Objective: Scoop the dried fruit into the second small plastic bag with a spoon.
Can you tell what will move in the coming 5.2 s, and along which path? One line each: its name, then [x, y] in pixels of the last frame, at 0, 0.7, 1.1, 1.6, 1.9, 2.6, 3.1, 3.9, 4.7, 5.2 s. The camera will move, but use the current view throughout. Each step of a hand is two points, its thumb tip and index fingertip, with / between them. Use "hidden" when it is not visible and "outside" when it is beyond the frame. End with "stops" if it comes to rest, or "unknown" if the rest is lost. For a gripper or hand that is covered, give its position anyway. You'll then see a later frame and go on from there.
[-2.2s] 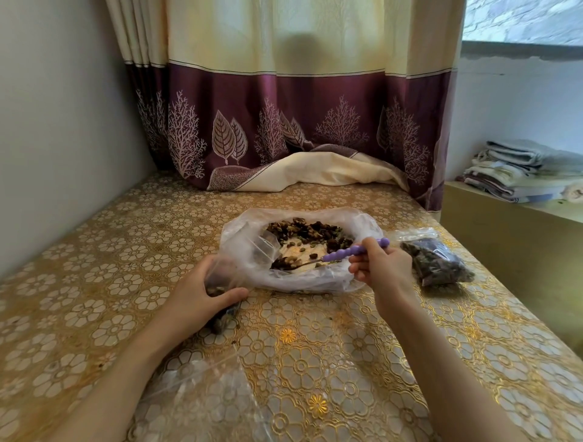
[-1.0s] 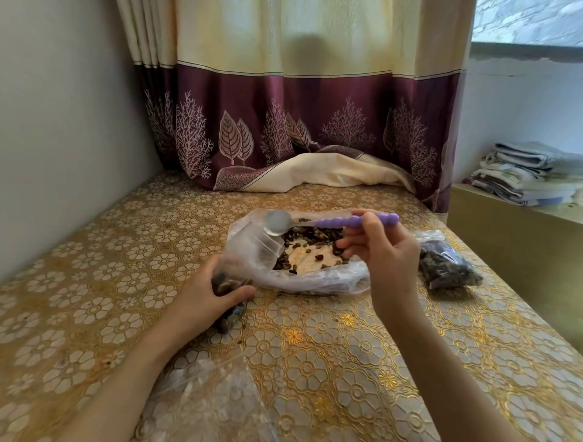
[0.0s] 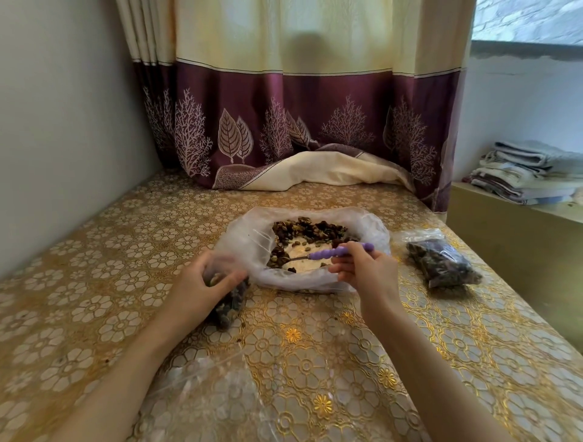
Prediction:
purple-handled metal spoon: [321, 255] [307, 234] [290, 238] [329, 245] [301, 246] [309, 240] [301, 214] [326, 237] [306, 250] [333, 213]
small clear zip bag of dried fruit: [233, 281] [235, 281] [231, 283] [218, 268] [221, 270] [223, 274] [226, 277] [223, 276] [222, 271] [230, 274]
left hand: [247, 274]/[239, 258] [251, 278]/[244, 261] [252, 280]/[244, 263] [232, 259]/[231, 253] [234, 259]/[232, 252] [238, 262]/[235, 255] [240, 263]/[239, 254] [237, 259]/[236, 251] [236, 258]/[235, 249] [248, 266]/[239, 255]
right hand: [344, 247]/[331, 255] [340, 220]/[325, 232] [323, 233]/[311, 231] [349, 229]/[336, 244] [314, 237]/[301, 247] [330, 238]/[318, 244] [331, 210]/[319, 210] [347, 220]/[335, 233] [326, 244]/[307, 253] [363, 209]/[349, 215]

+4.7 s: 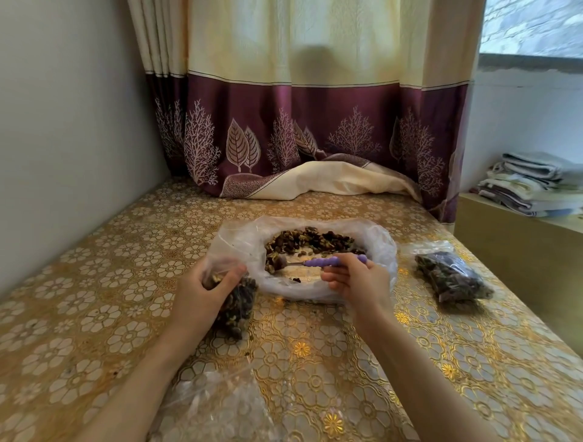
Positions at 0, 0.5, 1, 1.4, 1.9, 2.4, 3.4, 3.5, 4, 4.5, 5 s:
purple-handled metal spoon: [315, 262] [343, 226] [296, 239] [329, 248] [309, 257] [308, 253] [319, 240] [319, 231] [295, 234] [345, 242] [314, 237]
left hand: [245, 269]/[244, 261] [257, 277]/[247, 266] [256, 275]/[242, 259] [243, 265]/[241, 264] [237, 262]/[233, 267] [239, 262]/[235, 266] [244, 264]/[241, 260] [243, 263]/[239, 259] [244, 264]/[239, 257] [252, 268]/[241, 258] [236, 255]/[232, 246]
right hand: [335, 256]/[317, 266] [374, 222]/[360, 229] [329, 232]/[316, 230] [349, 230]/[334, 246] [320, 248]/[307, 257] [329, 241]/[316, 250] [346, 243]/[336, 241] [352, 236]/[342, 234] [335, 238]/[323, 229] [376, 224]/[364, 238] [323, 222]/[313, 234]

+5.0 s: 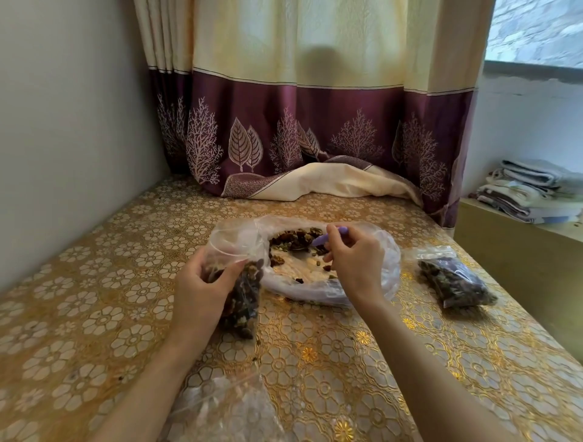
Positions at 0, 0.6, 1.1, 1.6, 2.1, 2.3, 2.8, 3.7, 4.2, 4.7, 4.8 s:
purple-handled metal spoon: [321, 241] [324, 252] [327, 217] [299, 219] [341, 211] [361, 257] [361, 246] [331, 209] [283, 220] [332, 219] [332, 237]
right hand: [331, 226]/[320, 238] [352, 246]/[340, 251] [365, 218]/[355, 215] [344, 208]/[331, 202] [391, 198]/[373, 210] [399, 237]/[383, 250] [391, 238]/[380, 244] [377, 203]/[363, 205] [324, 217]/[311, 209] [373, 214]/[362, 215] [368, 231]/[357, 236]

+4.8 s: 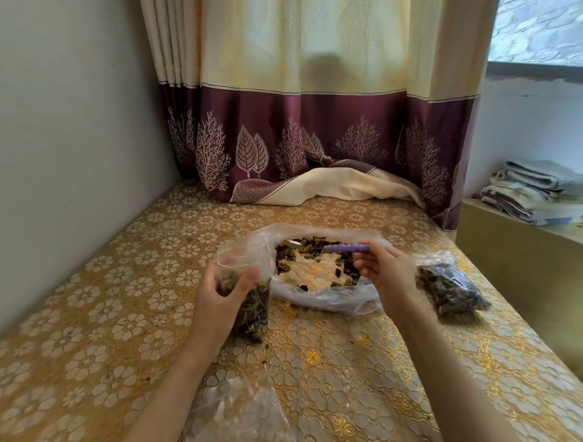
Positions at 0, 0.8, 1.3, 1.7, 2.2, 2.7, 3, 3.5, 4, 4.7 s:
purple-handled metal spoon: [334, 248] [342, 254] [333, 225] [305, 236] [338, 219] [382, 273] [386, 271] [386, 275] [375, 264] [314, 255]
small clear zip bag of dried fruit: [244, 294] [246, 293] [248, 293] [247, 296] [246, 294] [236, 291] [243, 301] [245, 299] [260, 300] [260, 300]
left hand: [257, 273]/[245, 258] [258, 275]/[244, 257] [263, 275]/[248, 255] [261, 274]/[247, 256] [258, 274]/[247, 260] [238, 258]/[236, 260] [251, 268]/[249, 268] [263, 289]/[256, 266] [285, 311]/[270, 276] [284, 310]/[268, 268]
right hand: [368, 242]/[357, 248] [366, 248]/[354, 252] [371, 223]/[358, 224] [346, 216]/[334, 220] [381, 208]/[366, 213] [415, 254]/[403, 267] [408, 254]/[401, 265] [418, 271]/[408, 273] [411, 260]/[400, 264] [353, 257]/[342, 250]

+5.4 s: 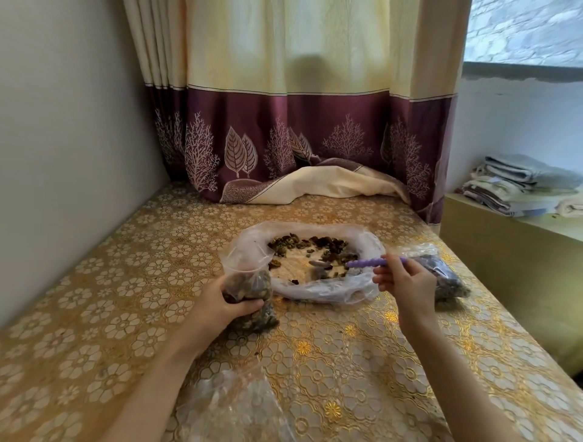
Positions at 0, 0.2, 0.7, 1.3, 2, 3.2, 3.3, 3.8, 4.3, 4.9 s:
purple-handled metal spoon: [358, 264] [358, 265] [360, 253] [350, 247] [308, 246] [374, 257] [373, 258] [367, 255] [316, 241] [337, 235]
left hand: [265, 307]/[257, 279] [267, 310]/[261, 279] [268, 316]/[265, 279] [263, 295]/[262, 270] stops
right hand: [389, 252]/[379, 261] [391, 254]/[380, 263] [386, 248]/[377, 253] [382, 244]/[372, 247] [351, 239]/[339, 237] [398, 244]/[393, 249] [397, 247]/[392, 250] [398, 250]/[389, 252] [358, 236]/[352, 233] [375, 237]/[367, 234]

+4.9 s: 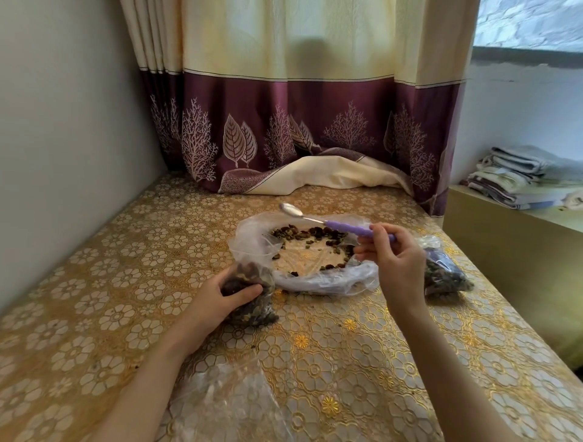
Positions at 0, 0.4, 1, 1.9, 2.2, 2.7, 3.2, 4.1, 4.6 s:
purple-handled metal spoon: [337, 226] [355, 247] [358, 246] [310, 234] [303, 233] [360, 237] [348, 228] [329, 221] [298, 213]
small clear zip bag of dried fruit: [251, 284] [250, 284] [251, 284] [250, 284] [249, 284] [238, 274] [242, 276] stops
left hand: [263, 288]/[262, 267] [263, 287]/[259, 266] [263, 288]/[260, 270] [264, 286]/[260, 270] [261, 283]/[259, 263] [254, 274]/[238, 259] [255, 276]/[241, 263] [250, 273]/[244, 259] [251, 269]/[243, 256]
right hand: [376, 229]/[369, 226] [385, 239]/[378, 246] [377, 245]/[376, 240] [351, 231]/[347, 224] [345, 234]/[343, 223] [382, 225]/[379, 228] [366, 212]/[357, 224] [361, 210]/[352, 215] [339, 193]/[327, 196]

